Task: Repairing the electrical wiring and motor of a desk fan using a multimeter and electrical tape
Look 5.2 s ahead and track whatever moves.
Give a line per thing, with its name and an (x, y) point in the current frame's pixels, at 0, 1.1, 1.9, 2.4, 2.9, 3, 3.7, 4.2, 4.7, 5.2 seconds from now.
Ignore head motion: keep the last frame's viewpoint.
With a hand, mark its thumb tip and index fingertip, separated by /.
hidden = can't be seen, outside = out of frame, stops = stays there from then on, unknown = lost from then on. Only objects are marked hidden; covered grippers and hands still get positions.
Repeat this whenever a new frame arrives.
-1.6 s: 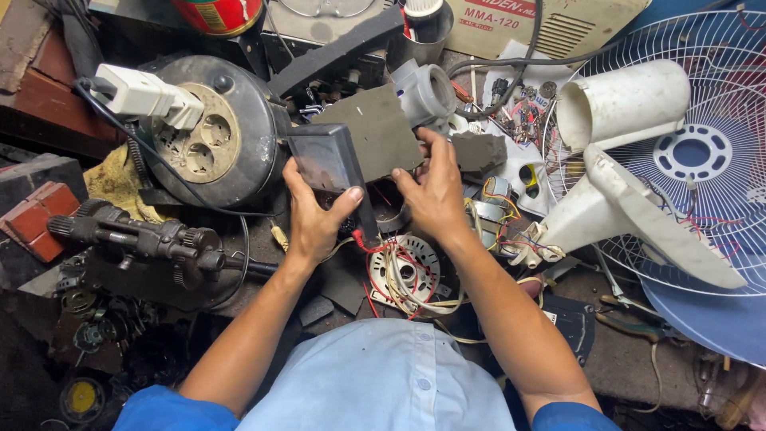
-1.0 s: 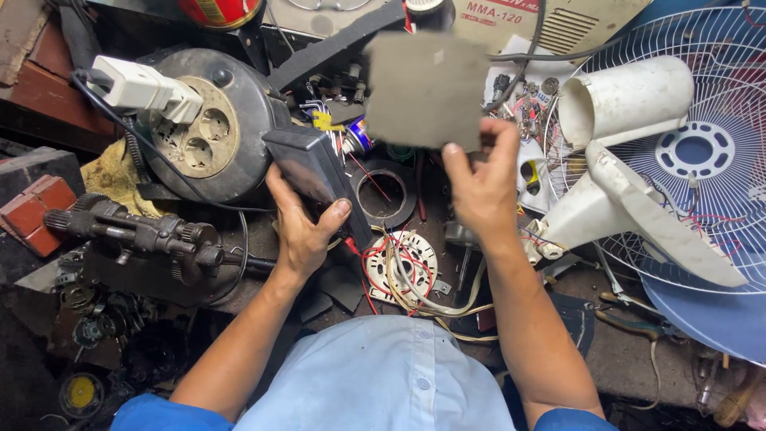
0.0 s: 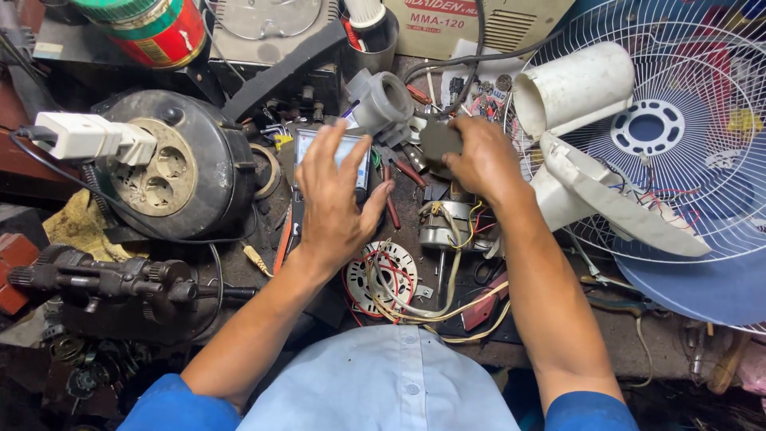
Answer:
gray sandpaper sheet: (439, 144) (412, 168) hidden hidden (412, 187) stops
gray plastic gearbox housing: (381, 104) (413, 83) (418, 139) (407, 136) stops
cream fan motor wires: (437, 314) (437, 314) (437, 314) (479, 298) (478, 337) (481, 339) (470, 304) stops
crumpled white paper: (485, 159) (485, 159) (485, 159) (485, 159) (485, 159) (485, 159) (485, 159) (485, 159) (507, 169) (503, 146)
left hand: (389, 182)/(368, 140) (421, 94)/(407, 76) (414, 155)/(424, 119) (520, 217)/(523, 205) (566, 305)/(575, 292) (563, 312)/(568, 297) (664, 265)/(598, 240) (498, 169)/(524, 165) (534, 197)/(503, 151) (505, 128)/(504, 116)
right hand: (449, 164)/(452, 132) (421, 154)/(436, 125) (478, 161)/(477, 152) (583, 274)/(576, 263) (631, 304)/(628, 300) (652, 298)/(652, 298) (620, 281)/(608, 274) (571, 270)/(568, 262) (573, 269)/(570, 260) (580, 276)/(583, 262)

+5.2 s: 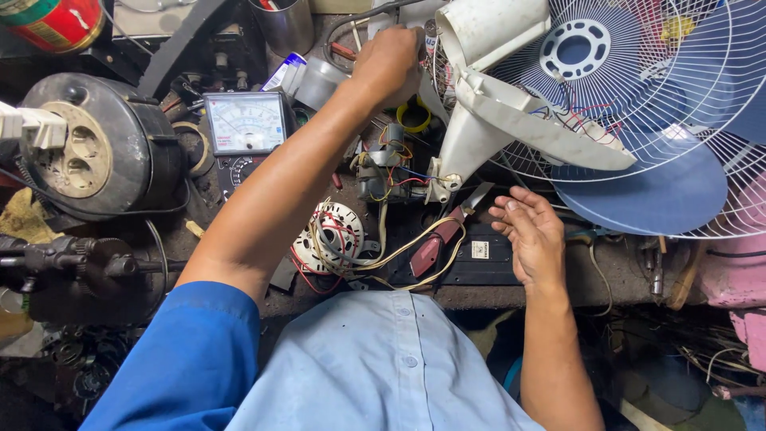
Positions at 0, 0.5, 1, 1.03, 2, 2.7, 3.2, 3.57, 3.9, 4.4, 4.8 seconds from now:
white plastic fan stand: (500, 110) (509, 107) (513, 90) (514, 88) (518, 83) (514, 70) (514, 78) (512, 108) (498, 104) stops
white wire fan grilles with blue blade: (628, 90) (648, 96) (660, 97) (661, 95) (648, 87) (642, 84) (647, 87) (639, 89) (628, 87) (596, 68) (596, 68)
cream fan motor wires: (401, 249) (401, 249) (401, 249) (401, 249) (401, 249) (401, 249) (401, 249) (401, 249) (401, 249) (389, 232) (385, 239)
crumpled white paper: (421, 86) (384, 97) stops
left hand: (412, 65)/(412, 54) (520, 149)/(556, 115) (495, 117)/(522, 78) (497, 116)/(521, 77) (507, 120)/(528, 70) (508, 111)/(524, 61) (502, 122)/(528, 62) (514, 156)/(547, 103) (480, 131)/(479, 106) (347, 172)/(351, 159) (369, 212)/(367, 199)
right hand: (509, 205)/(513, 192) (621, 213)/(643, 213) (672, 193)/(710, 188) (677, 189)/(716, 185) (745, 128)/(734, 147) outside/(741, 133) outside/(717, 162) (690, 180)/(656, 196) (631, 213)/(617, 234) (455, 183)/(449, 172) (392, 201)/(391, 184)

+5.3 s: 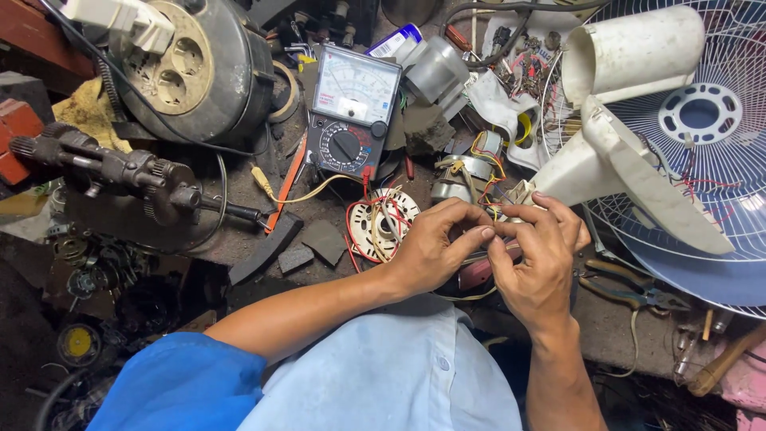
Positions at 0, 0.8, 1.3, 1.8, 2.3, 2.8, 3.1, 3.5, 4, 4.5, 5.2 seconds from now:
round black extension cord reel: (194, 69) (194, 69) (194, 69) (194, 69) (194, 69) (193, 61) (175, 54) (163, 48) (180, 56) (205, 75) (216, 78)
white tape roll: (280, 91) (280, 91) (280, 91) hidden hidden hidden hidden (271, 72) outside (416, 116) (467, 201)
cream fan motor wires: (479, 254) (467, 231) (453, 260) stops
left hand: (490, 228)/(489, 225) (461, 215)/(461, 200) (298, 157)/(299, 148) (300, 167)/(296, 159) (273, 157)/(253, 130) (182, 91)/(233, 109) (153, 88)/(215, 105) (122, 84)/(204, 105) (168, 86)/(216, 92) (251, 128)/(265, 141) (435, 212)/(433, 177)
right hand: (491, 231)/(494, 231) (474, 220)/(473, 206) (304, 121)/(300, 120) (286, 130)/(301, 131) (283, 136)/(296, 128) (271, 117)/(285, 115) (282, 98)/(296, 102) (303, 89)/(300, 80) outside (443, 124)/(460, 91) (494, 228)/(514, 196)

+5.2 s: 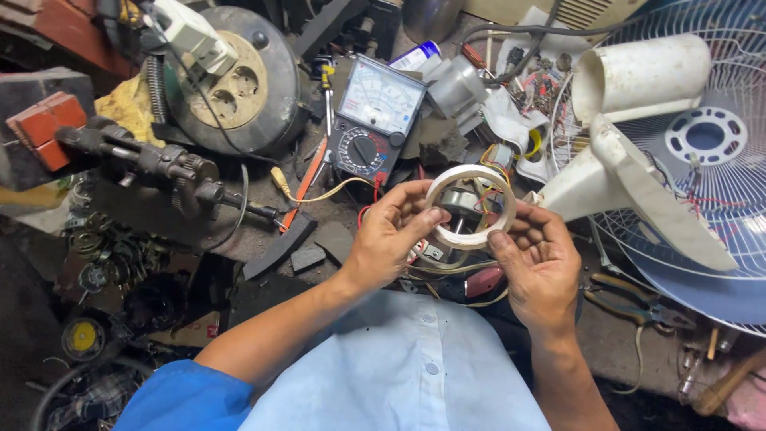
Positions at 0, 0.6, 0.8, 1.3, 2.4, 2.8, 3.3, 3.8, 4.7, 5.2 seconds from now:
white tape roll: (470, 207) (490, 237) (493, 234) (498, 245) (461, 241) (461, 240) (463, 236) (463, 239) (454, 240) (449, 244)
left hand: (440, 216)/(439, 183) (458, 249)/(471, 209) (447, 244)/(457, 198) (461, 251)/(473, 221) (458, 283)/(470, 194) (454, 278)/(469, 197) (454, 273)/(469, 194) (453, 276)/(471, 201) (456, 262)/(452, 259) (450, 268)/(446, 258)
right hand: (496, 233)/(515, 204) (514, 259)/(528, 234) (515, 260)/(527, 235) (511, 263)/(538, 225) (477, 264)/(479, 251) (475, 264)/(477, 254) (480, 259)/(478, 257) (480, 261)/(480, 256) (467, 264)/(467, 254) (465, 270)/(467, 270)

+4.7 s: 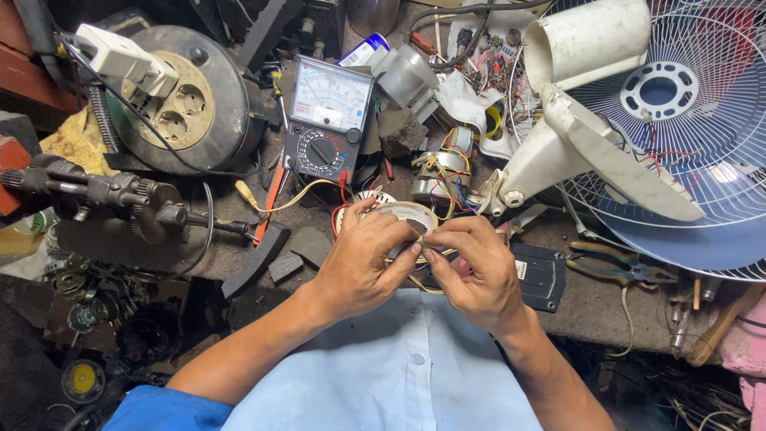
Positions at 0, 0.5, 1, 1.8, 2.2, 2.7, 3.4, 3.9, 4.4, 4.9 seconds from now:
white tape roll: (407, 227) (405, 232) (411, 223) (391, 202) (314, 155) (254, 198) (262, 199) stops
short strip of white tape: hidden hidden hidden (437, 269) (461, 236) (508, 214) (469, 225) (474, 218) (454, 216) (447, 218)
cream fan motor wires: (432, 254) (432, 254) (432, 254) (432, 254) (432, 254) (432, 254) (446, 245) (445, 243) (443, 240) (436, 244)
left hand: (420, 249)/(417, 247) (415, 256)/(411, 246) (425, 251)/(426, 240) (386, 207)/(393, 203) (336, 173)/(333, 165) (283, 208)/(267, 198) (458, 238)/(457, 214) (446, 218)/(441, 198) (450, 230)/(448, 215) (431, 219)/(439, 217)
right hand: (429, 249)/(428, 240) (430, 256)/(432, 256) (429, 248)/(429, 241) (435, 272)/(439, 268) (469, 241)/(474, 240) (522, 203)/(531, 199) (477, 227)/(495, 212) (482, 224)/(489, 219) (452, 226)/(455, 224) (449, 231)/(456, 220)

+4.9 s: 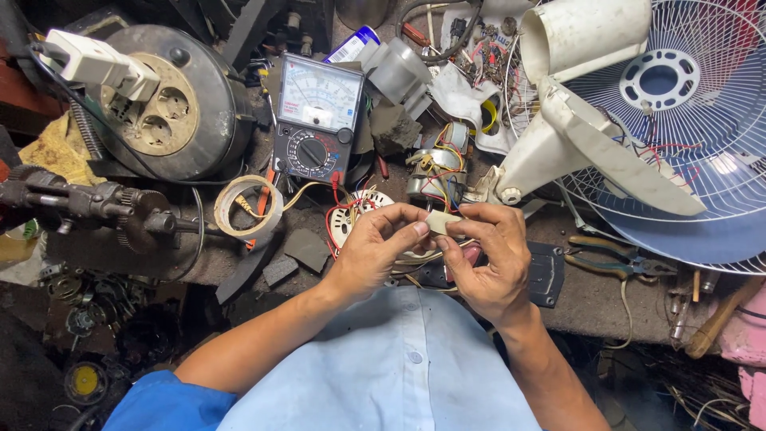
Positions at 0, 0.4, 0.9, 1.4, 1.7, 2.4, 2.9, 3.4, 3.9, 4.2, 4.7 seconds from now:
short strip of white tape: (442, 223) (461, 212) (453, 223) (444, 230) (448, 228) (460, 220) (446, 213) (432, 210) (441, 220) (442, 222) (434, 207)
left hand: (425, 224)/(434, 221) (420, 216)/(421, 207) (432, 217)/(435, 212) (429, 226)/(432, 227) (438, 228)/(443, 232) (437, 225)/(442, 228) (436, 229)/(440, 231) (438, 239)/(442, 242) (439, 235)/(442, 228) stops
right hand: (443, 237)/(450, 225) (461, 227)/(469, 214) (457, 235)/(466, 224) (453, 235)/(453, 230) (454, 234)/(454, 224) (455, 242)/(456, 231) (450, 233)/(449, 231) (449, 239)/(448, 241) (449, 236)/(451, 231) stops

